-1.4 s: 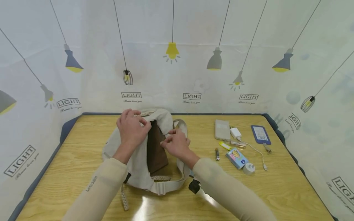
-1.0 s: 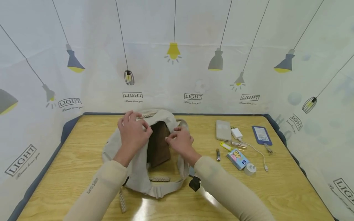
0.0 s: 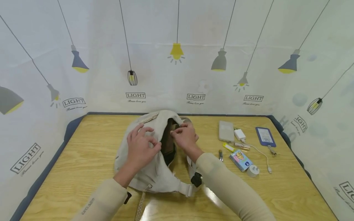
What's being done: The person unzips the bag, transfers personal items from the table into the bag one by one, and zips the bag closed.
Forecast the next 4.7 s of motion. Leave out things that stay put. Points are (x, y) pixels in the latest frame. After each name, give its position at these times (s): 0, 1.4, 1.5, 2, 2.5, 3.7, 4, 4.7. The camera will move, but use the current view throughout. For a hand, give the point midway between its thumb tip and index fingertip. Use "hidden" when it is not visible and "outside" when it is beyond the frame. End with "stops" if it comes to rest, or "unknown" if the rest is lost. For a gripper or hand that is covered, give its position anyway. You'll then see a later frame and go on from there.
brown wallet: (165, 141) hidden hidden (160, 146) stops
light gray power bank: (226, 131) (226, 131) (226, 131) (226, 131) (226, 131) (225, 130) (225, 130) (219, 132)
left hand: (160, 144) (159, 142) (159, 143) (159, 141) (158, 139) (154, 140) stops
right hand: (172, 132) (168, 147) (169, 145) (182, 138) (199, 135) (225, 134) (225, 134) (220, 134)

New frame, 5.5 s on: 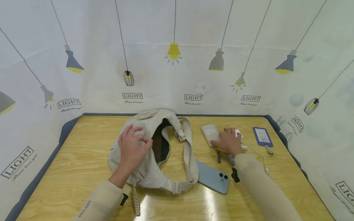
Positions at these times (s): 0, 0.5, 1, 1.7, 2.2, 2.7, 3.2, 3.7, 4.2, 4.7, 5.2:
light gray power bank: (211, 134) (206, 135) (205, 135) (202, 136) (199, 138) (197, 139) (200, 135) (191, 138) (175, 140) (175, 133) (171, 138)
right hand: (214, 136) (208, 136) (207, 136) (204, 138) (201, 135) (201, 138) (203, 133) (194, 136) (179, 137) (180, 129) (174, 132)

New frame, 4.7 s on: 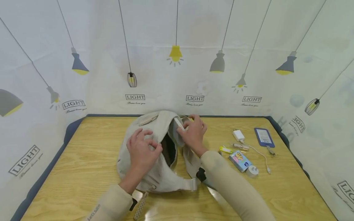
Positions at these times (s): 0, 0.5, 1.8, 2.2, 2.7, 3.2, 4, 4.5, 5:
beige sling bag: (150, 153) (151, 153) (150, 154) (149, 154) (149, 154) (148, 153) (145, 153) (144, 151) (144, 151)
light gray power bank: (176, 132) (174, 137) (169, 146) (166, 147) (160, 142) stops
left hand: (160, 145) (162, 144) (161, 145) (161, 145) (160, 144) (160, 145) (156, 143) (153, 142) (152, 142)
right hand: (181, 129) (176, 132) (171, 138) (169, 140) (168, 148) (167, 150) (174, 137) (197, 134) (205, 139)

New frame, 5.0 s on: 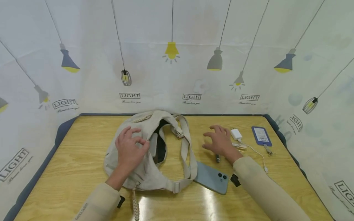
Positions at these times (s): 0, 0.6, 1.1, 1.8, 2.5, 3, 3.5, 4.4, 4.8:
blue smartphone: (211, 178) (211, 178) (211, 178) (209, 174) (211, 170) (212, 172) (211, 172) (209, 163) (209, 157)
right hand: (202, 139) (205, 152) (204, 161) (204, 167) (206, 164) (208, 163) (208, 159) (207, 152) (207, 147)

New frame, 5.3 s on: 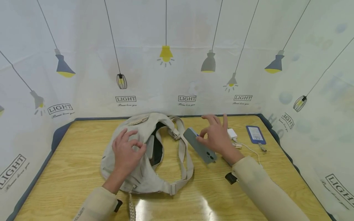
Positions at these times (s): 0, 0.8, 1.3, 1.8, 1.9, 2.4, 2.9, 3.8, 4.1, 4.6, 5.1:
blue smartphone: (200, 146) (175, 146) (164, 146) (156, 144) (155, 145) (154, 147) (152, 149) (150, 148) stops
right hand: (198, 138) (176, 137) (168, 136) (163, 134) (162, 134) (160, 138) (158, 146) (154, 148) (156, 147) (171, 139) (185, 139)

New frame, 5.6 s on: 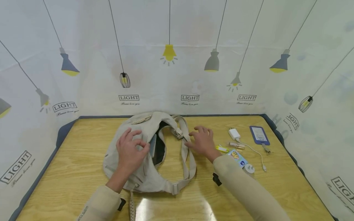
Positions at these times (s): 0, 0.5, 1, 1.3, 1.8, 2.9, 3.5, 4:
beige sling bag: (139, 153) (139, 154) (138, 154) (142, 151) (146, 147) stops
left hand: (149, 145) (149, 146) (148, 147) (145, 145) (148, 139) (150, 151) (146, 166) (149, 167)
right hand: (187, 138) (181, 137) (185, 129) (194, 122) (201, 120) (155, 176) (158, 170) (157, 165)

